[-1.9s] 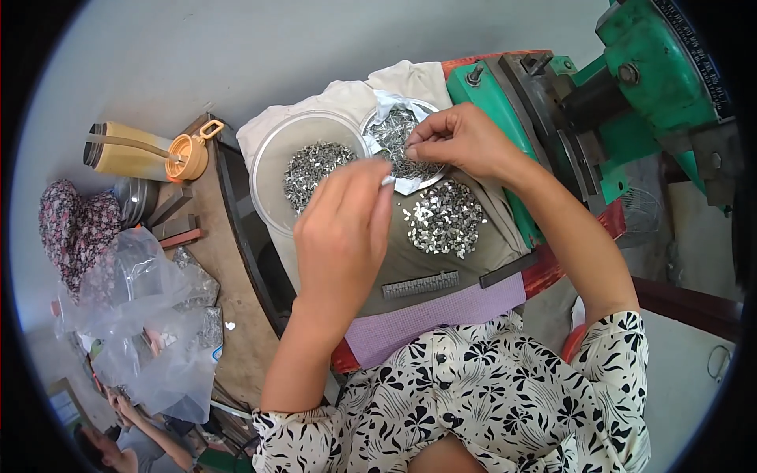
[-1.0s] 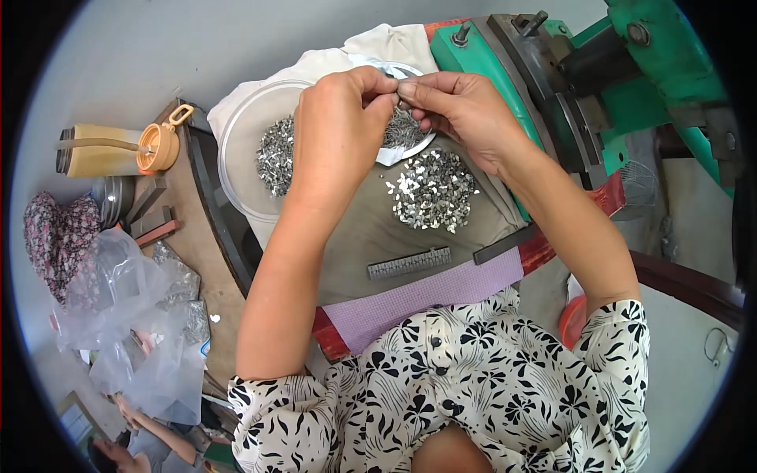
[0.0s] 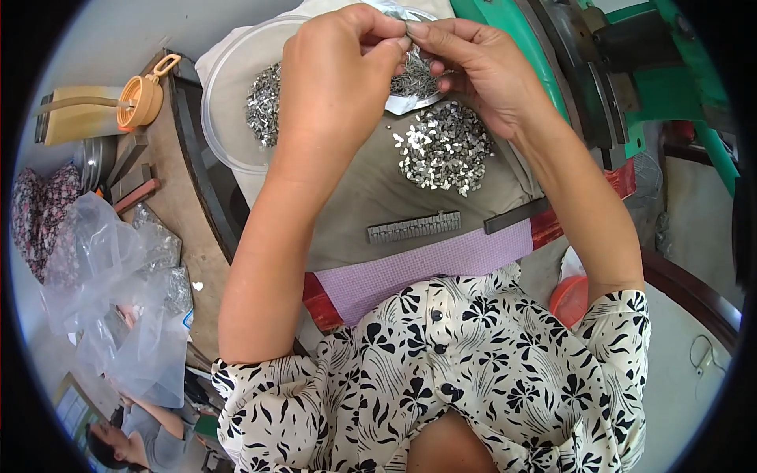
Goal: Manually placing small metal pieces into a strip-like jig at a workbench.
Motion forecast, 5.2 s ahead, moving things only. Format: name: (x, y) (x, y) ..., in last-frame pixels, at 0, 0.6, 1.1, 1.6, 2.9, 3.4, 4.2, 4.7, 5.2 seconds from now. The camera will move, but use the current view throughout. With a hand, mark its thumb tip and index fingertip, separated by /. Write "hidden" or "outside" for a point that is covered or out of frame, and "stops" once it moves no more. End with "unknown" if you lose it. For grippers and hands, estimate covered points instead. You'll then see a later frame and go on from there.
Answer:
slotted metal jig strip: (414, 227) (414, 227) (411, 240) (420, 241) (402, 240) stops
small bunch of thin metal pins: (407, 31) (403, 192) (404, 199) (451, 184) (452, 205) (450, 206) (445, 204) (436, 209) (369, 243)
left hand: (395, 44)/(392, 38) (370, 244)/(365, 220) (371, 269)/(367, 246) (377, 268)/(373, 246) (420, 226)/(420, 219) (435, 251)/(435, 235) (437, 245)/(440, 234) (365, 273)/(351, 252) (374, 267)/(366, 251)
right hand: (410, 26)/(404, 40) (414, 191)/(418, 182) (413, 199)/(418, 190) (455, 185)/(460, 176) (457, 208)/(466, 201) (456, 209)/(465, 203) (456, 207)/(459, 197) (444, 210)/(447, 202) (381, 243)/(383, 229)

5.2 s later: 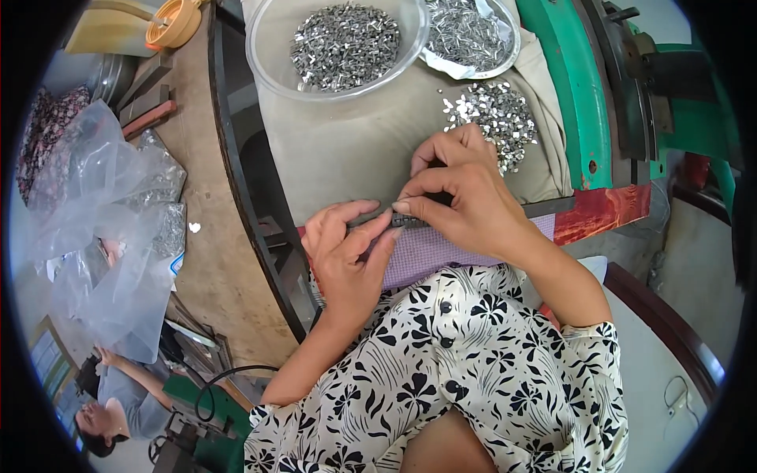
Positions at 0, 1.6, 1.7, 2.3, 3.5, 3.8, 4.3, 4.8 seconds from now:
slotted metal jig strip: (410, 220) (410, 220) (410, 220) (410, 220) (423, 216) (422, 218) (425, 217) (437, 217)
small bunch of thin metal pins: (394, 207) (399, 212) (400, 212) (420, 212) (476, 200) (484, 106) hidden hidden
left hand: (392, 236)/(387, 216) (391, 235)/(387, 216) (391, 235)/(387, 216) (388, 234)/(384, 214) (382, 227)/(377, 213) (385, 220)/(373, 221) (380, 218)/(370, 217) (486, 75)/(481, 69)
right hand: (407, 210)/(411, 196) (409, 216)/(418, 201) (413, 216)/(421, 202) (433, 214)/(442, 202) (482, 205)/(487, 194) (495, 116)/(501, 106) (501, 211)/(501, 200) (488, 215)/(489, 206)

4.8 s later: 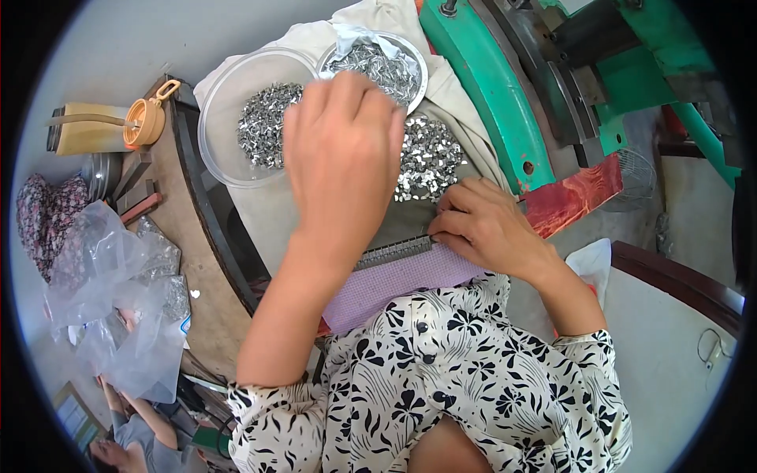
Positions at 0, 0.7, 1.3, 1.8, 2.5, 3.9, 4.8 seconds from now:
left hand: (391, 120)/(382, 118) (340, 279)/(333, 261) (352, 280)/(340, 261) (354, 282)/(339, 264) (357, 284)/(340, 264) (361, 281)/(347, 266) (362, 281)/(350, 265)
right hand: (441, 240)/(439, 232) (425, 211)/(425, 206) (431, 214)/(435, 207) (446, 205)/(435, 198) (444, 244)/(445, 232) (451, 233)/(453, 226) (456, 225)/(453, 219)

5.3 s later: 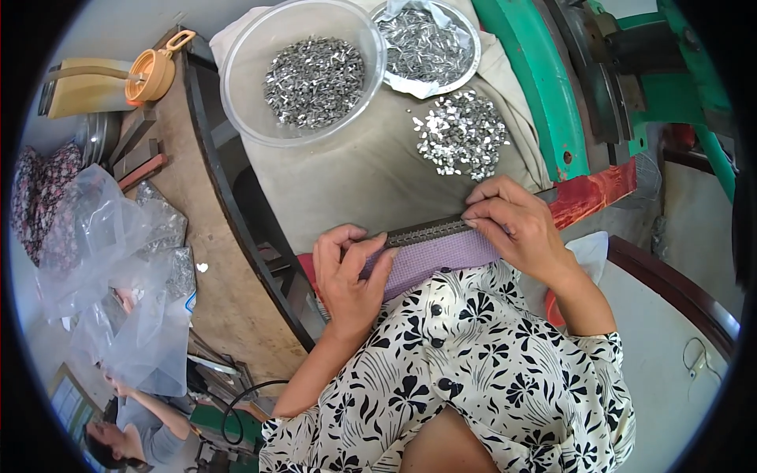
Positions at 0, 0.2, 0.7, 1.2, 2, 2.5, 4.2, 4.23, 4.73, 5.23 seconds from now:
slotted metal jig strip: (427, 231) (427, 231) (434, 229) (439, 228) (423, 235) (423, 235) (433, 226) (434, 225) (443, 227) (445, 227)
flat dark metal bar: (545, 195) (545, 195) (526, 205) (540, 199) hidden hidden (504, 210) (504, 210) (524, 207) (526, 207)
left hand: (387, 256)/(377, 239) (389, 256)/(378, 239) (390, 255)/(381, 238) (399, 252)/(390, 236) (399, 249)/(372, 234) (399, 248)/(360, 269) (400, 253)/(391, 230) stops
right hand: (472, 225)/(470, 216) (474, 228)/(470, 216) (543, 216)/(547, 199) (461, 246)/(460, 236) (444, 243)/(437, 233) (440, 208)/(441, 205) (500, 228)/(495, 213) (512, 225)/(510, 210) (544, 216)/(549, 191) (541, 220)/(546, 201)

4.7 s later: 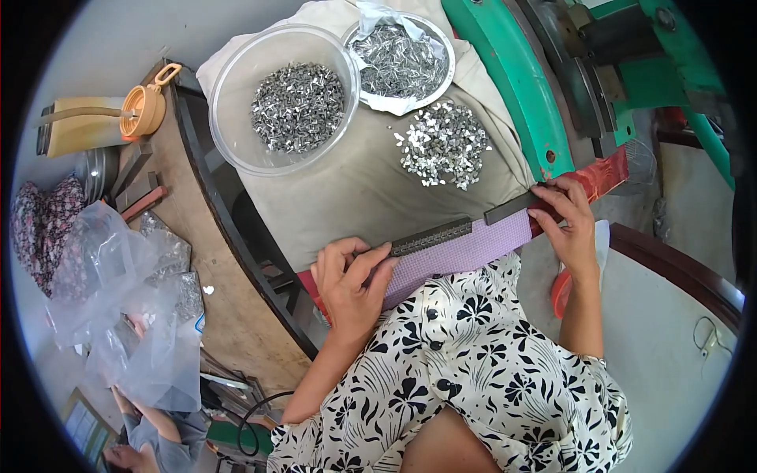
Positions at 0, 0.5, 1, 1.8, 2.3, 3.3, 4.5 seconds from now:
slotted metal jig strip: (431, 236) (430, 236) (430, 237) (429, 236) (427, 236) (421, 235) (606, 162)
flat dark metal bar: (513, 207) (516, 207) (528, 208) (514, 202) (488, 216) (430, 240) (608, 164)
left hand: (392, 264)/(385, 247) (390, 264)/(382, 247) (388, 263)/(381, 246) (386, 263)/(381, 246) (383, 263)/(377, 246) (390, 257)/(377, 258) (586, 120)/(592, 117)
right hand: (535, 214)/(538, 188) (533, 218)/(535, 199) (540, 222)/(545, 203) (533, 216)/(538, 195) (510, 225)/(516, 204) (456, 250)/(451, 227) (601, 193)/(612, 194)

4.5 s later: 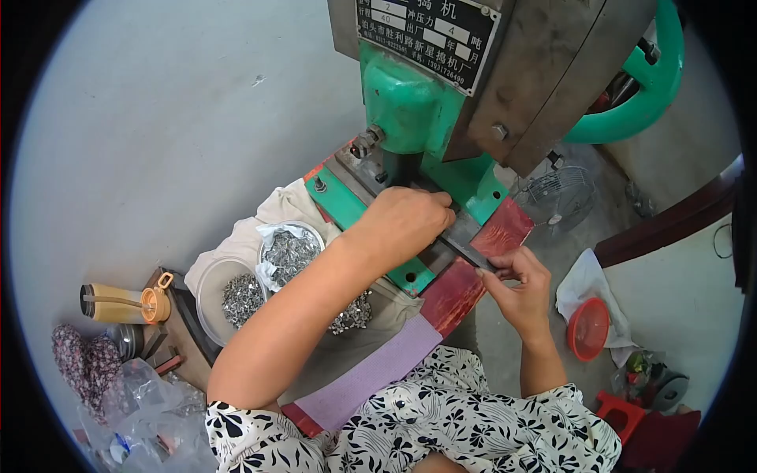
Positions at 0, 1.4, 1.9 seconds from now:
slotted metal jig strip: (458, 250) (423, 221) (408, 205)
flat dark metal bar: (464, 248) (426, 217) (414, 204)
green press handwheel: (645, 101) (670, 104) hidden
left hand: (427, 230)/(431, 223) (427, 251)/(384, 196) (414, 220)/(372, 172)
right hand: (479, 271)/(491, 263) (650, 105)/(643, 95) unknown

